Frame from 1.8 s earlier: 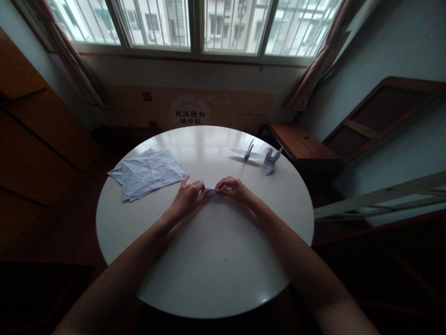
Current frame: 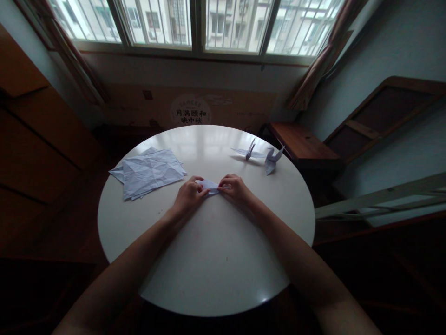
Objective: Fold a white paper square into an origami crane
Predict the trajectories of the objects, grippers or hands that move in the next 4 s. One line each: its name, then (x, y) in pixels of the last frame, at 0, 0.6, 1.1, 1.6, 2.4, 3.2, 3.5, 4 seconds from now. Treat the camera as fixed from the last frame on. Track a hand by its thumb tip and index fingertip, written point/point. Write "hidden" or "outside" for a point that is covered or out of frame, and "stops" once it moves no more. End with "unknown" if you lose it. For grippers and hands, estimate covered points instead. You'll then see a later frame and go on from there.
left hand: (208, 190)/(204, 196) (209, 197)/(208, 195) (207, 195)/(210, 194) (211, 196)/(212, 197) (212, 191)/(213, 192) stops

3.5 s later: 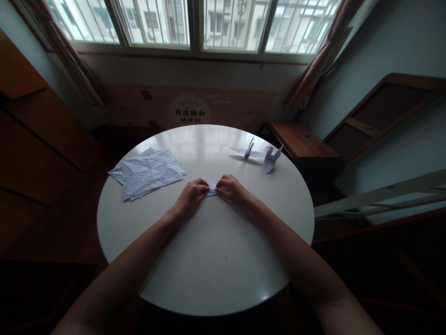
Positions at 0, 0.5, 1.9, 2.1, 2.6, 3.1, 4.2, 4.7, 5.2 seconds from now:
left hand: (208, 191)/(213, 192) (209, 194)/(212, 192) (202, 192)/(212, 185) (204, 193)/(211, 185) (209, 193)/(210, 193) (215, 200)/(214, 190) stops
right hand: (216, 190)/(216, 190) (218, 190)/(217, 191) (222, 187)/(217, 185) (225, 185)/(222, 185) (225, 182)/(222, 180) (215, 192)/(214, 190) (220, 190)/(215, 190) stops

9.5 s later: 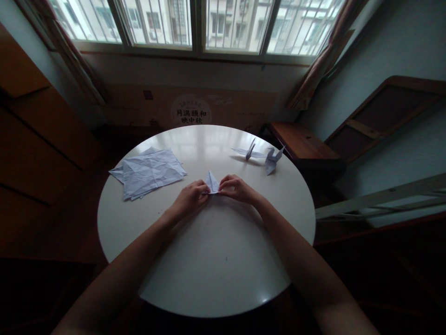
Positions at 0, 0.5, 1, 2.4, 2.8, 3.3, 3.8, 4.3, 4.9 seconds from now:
left hand: (207, 195)/(211, 194) (208, 197)/(216, 191) (208, 191)/(211, 192) (212, 196)/(218, 187) (213, 196)/(216, 187) (211, 195)/(212, 195) (211, 195)/(214, 183) (210, 194)/(211, 185) (210, 189)/(211, 192)
right hand: (218, 193)/(218, 192) (218, 196)/(217, 192) (217, 190)/(218, 191) (219, 188)/(213, 187) (218, 189)/(213, 190) (222, 184)/(220, 185) (219, 190)/(210, 188) (226, 183)/(220, 185) (222, 187)/(219, 187)

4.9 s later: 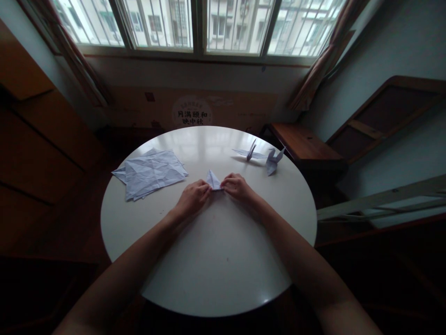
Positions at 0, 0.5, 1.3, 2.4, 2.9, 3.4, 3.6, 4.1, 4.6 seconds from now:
partly folded white origami paper: (214, 182) (214, 186) (214, 187) (217, 184) (212, 188) (212, 188) (212, 188) (211, 188) (213, 193)
left hand: (212, 189)/(213, 193) (210, 195)/(213, 186) (208, 189)/(209, 181) (213, 193)/(215, 190) (205, 195)/(210, 189) (206, 200)/(206, 193) (206, 199)/(205, 194) (211, 204)/(210, 185) (204, 188)/(206, 191)
right hand: (223, 187)/(220, 188) (220, 191)/(218, 176) (222, 187)/(222, 192) (219, 190)/(220, 194) (218, 194)/(216, 190) (219, 196)/(216, 187) (220, 196)/(217, 189) (220, 189)/(220, 190) (218, 191)/(217, 185)

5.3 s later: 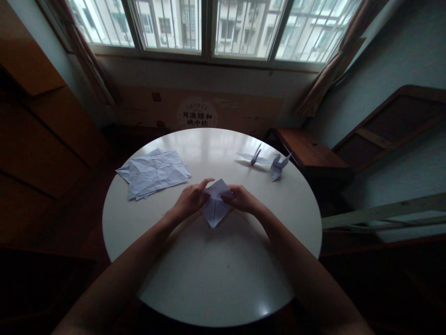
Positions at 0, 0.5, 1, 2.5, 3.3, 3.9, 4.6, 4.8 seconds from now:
partly folded white origami paper: (216, 203) (225, 181) (219, 185) (214, 185) (213, 180) (214, 179) (210, 181) (210, 182)
left hand: (210, 194)/(214, 181) (222, 203)/(228, 194) (207, 191)/(211, 194) (208, 191)/(213, 191) (215, 199)/(216, 195) (212, 196)/(216, 196) (212, 198)/(212, 198) (214, 198)/(211, 199)
right hand: (222, 198)/(223, 201) (230, 188)/(230, 191) (230, 187)/(233, 170) (213, 207)/(211, 204) (217, 196)/(213, 195) stops

